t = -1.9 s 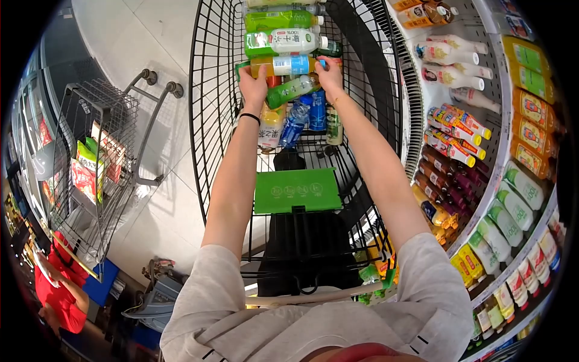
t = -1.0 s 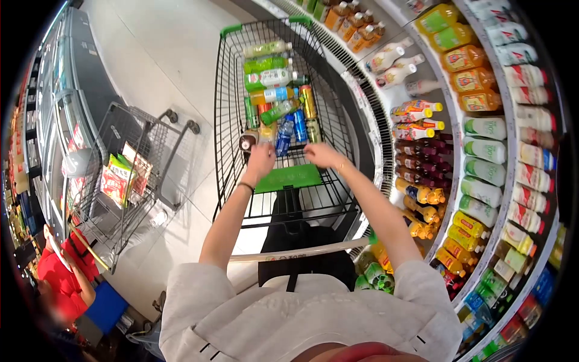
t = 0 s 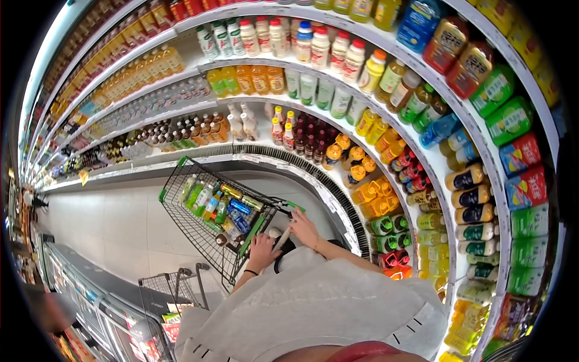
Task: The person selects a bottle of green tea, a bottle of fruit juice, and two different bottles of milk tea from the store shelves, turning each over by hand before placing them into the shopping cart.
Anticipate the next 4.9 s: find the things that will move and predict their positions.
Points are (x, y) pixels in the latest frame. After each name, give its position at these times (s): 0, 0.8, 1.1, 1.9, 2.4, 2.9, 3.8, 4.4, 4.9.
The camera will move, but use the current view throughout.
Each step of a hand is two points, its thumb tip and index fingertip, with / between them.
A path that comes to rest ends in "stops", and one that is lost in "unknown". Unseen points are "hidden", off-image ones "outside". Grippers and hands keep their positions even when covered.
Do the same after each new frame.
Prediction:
black wire shopping cart with green trim: (231, 217) (208, 206) (186, 205) (170, 170) (194, 130) (209, 109) stops
left hand: (282, 250)/(274, 236) (252, 253)/(250, 257) (238, 258)/(236, 256) (233, 236)/(234, 241) (250, 185)/(248, 186) (314, 156)/(308, 158) (381, 89)/(388, 111) (380, 83)/(394, 100) (378, 83)/(393, 100)
right hand: (291, 230)/(289, 225) (274, 219)/(272, 213) (264, 214)/(262, 210) (251, 187)/(249, 184) (276, 180)/(274, 174) (327, 184)/(325, 187) (404, 84)/(414, 80) (392, 67)/(403, 67) (386, 67)/(399, 65)

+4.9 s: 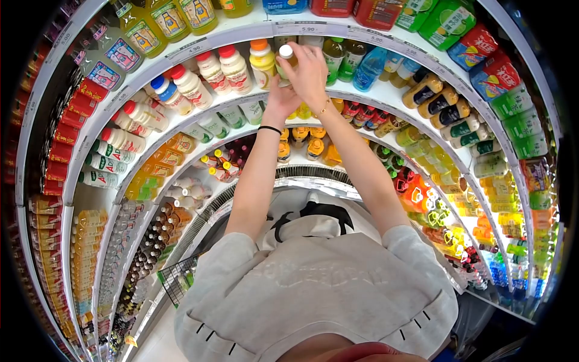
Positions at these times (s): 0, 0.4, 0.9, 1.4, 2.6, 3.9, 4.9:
green tea bottle with pale green label and white cap: (287, 65) (298, 94) (307, 147) (305, 153) (267, 163) (213, 183) (209, 271)
left hand: (277, 72)/(304, 74) (275, 102)/(298, 102) (275, 184)/(291, 171) (306, 207)/(282, 187) (282, 218)/(254, 201) (238, 223)/(209, 219) (235, 273)/(230, 270)
right hand: (280, 58)/(293, 43) (306, 84)/(319, 67) (328, 115)/(320, 103) (330, 109)/(305, 100) (268, 106)/(239, 110) (198, 141)/(181, 147) (190, 278)/(186, 269)

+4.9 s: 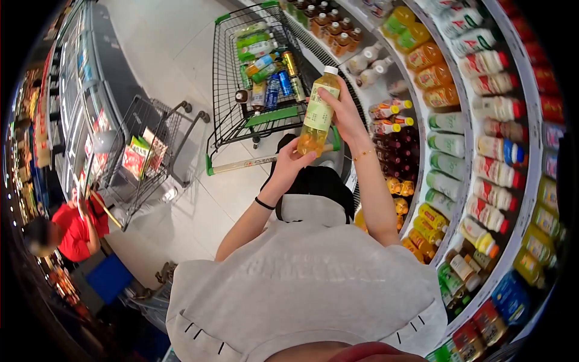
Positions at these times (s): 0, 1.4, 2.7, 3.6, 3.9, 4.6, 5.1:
black wire shopping cart with green trim: (264, 86) (264, 86) (264, 86) (270, 83) (270, 83) (259, 67) (255, 51)
green tea bottle with pale green label and white cap: (318, 112) (247, 48) (259, 38) stops
left hand: (313, 153)/(313, 138) (242, 62)/(238, 62) (263, 124)/(263, 123) (249, 163)/(249, 155) (251, 162)/(251, 153) (251, 153)/(251, 144) (252, 138)/(250, 129)
right hand: (321, 90)/(325, 77) (257, 51)/(269, 48) (289, 124)/(290, 120) (314, 156)/(314, 148) (319, 151)/(317, 142) (320, 123)/(319, 117) (319, 100)/(316, 93)

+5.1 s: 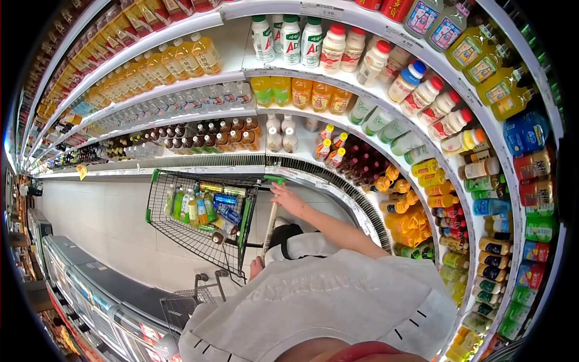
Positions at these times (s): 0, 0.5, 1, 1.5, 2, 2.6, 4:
black wire shopping cart with green trim: (210, 215) (202, 209) (198, 215) stops
blue and white milk drink bottle with blue cap: (406, 81) (406, 81) (406, 81) (403, 79) (395, 87) (371, 126) (282, 141)
left hand: (268, 264)/(260, 261) (256, 257)/(250, 257) (361, 143)/(360, 135) (400, 98)/(398, 75) (404, 99)/(402, 84) (358, 156)/(362, 137) (282, 188)/(268, 169)
right hand: (279, 202)/(272, 200) (268, 198)/(263, 189) (393, 115)/(398, 104) (413, 81)/(426, 67) (404, 79)/(417, 70) (396, 88)/(391, 78) (287, 91)/(266, 93)

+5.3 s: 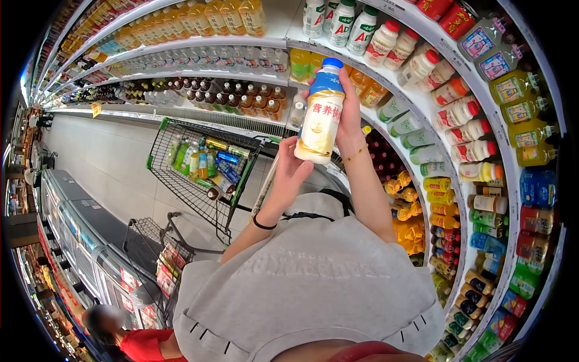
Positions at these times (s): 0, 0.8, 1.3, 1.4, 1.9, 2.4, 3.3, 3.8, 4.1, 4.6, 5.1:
blue and white milk drink bottle with blue cap: (321, 112) (324, 112) (318, 115) (311, 117) (301, 117) (281, 122) (263, 166) (228, 167) (222, 167) (223, 162) (219, 159)
left hand: (316, 165)/(297, 136) (321, 158)/(309, 145) (318, 152)/(301, 126) (316, 144)/(292, 117) (316, 169)/(281, 142) (295, 166)/(274, 139) (260, 188)/(243, 179) (218, 183)/(217, 182) (216, 178)/(219, 180) (216, 170)/(218, 171) (218, 168)/(219, 167)
right hand: (343, 71)/(319, 71) (352, 73)/(317, 66) (334, 80)/(314, 79) (327, 88)/(306, 88) (319, 69)/(291, 77) (274, 90)/(278, 84) (270, 140)/(270, 142) (232, 148)/(236, 150) (223, 151)/(226, 151) (221, 151)/(224, 147) (218, 153)/(218, 140)

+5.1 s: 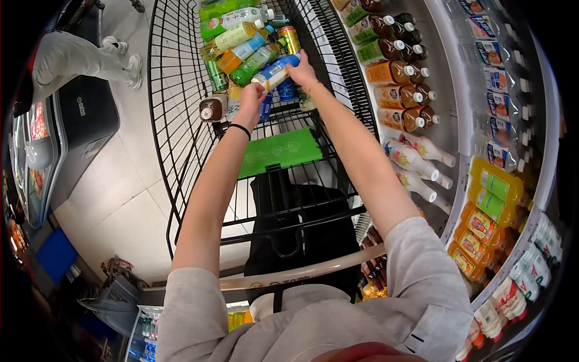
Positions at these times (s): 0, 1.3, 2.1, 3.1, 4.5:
black wire shopping cart with green trim: (262, 109) (356, 305) (358, 276) (349, 297) (366, 102)
left hand: (261, 87)/(263, 86) (343, 284)/(331, 267) (352, 265)/(334, 252) (279, 286)/(269, 269) (264, 255)/(247, 239)
right hand: (284, 66)/(304, 50) (375, 302)/(371, 299) (310, 315)/(300, 312) (377, 270)/(386, 251) (374, 215)/(372, 214)

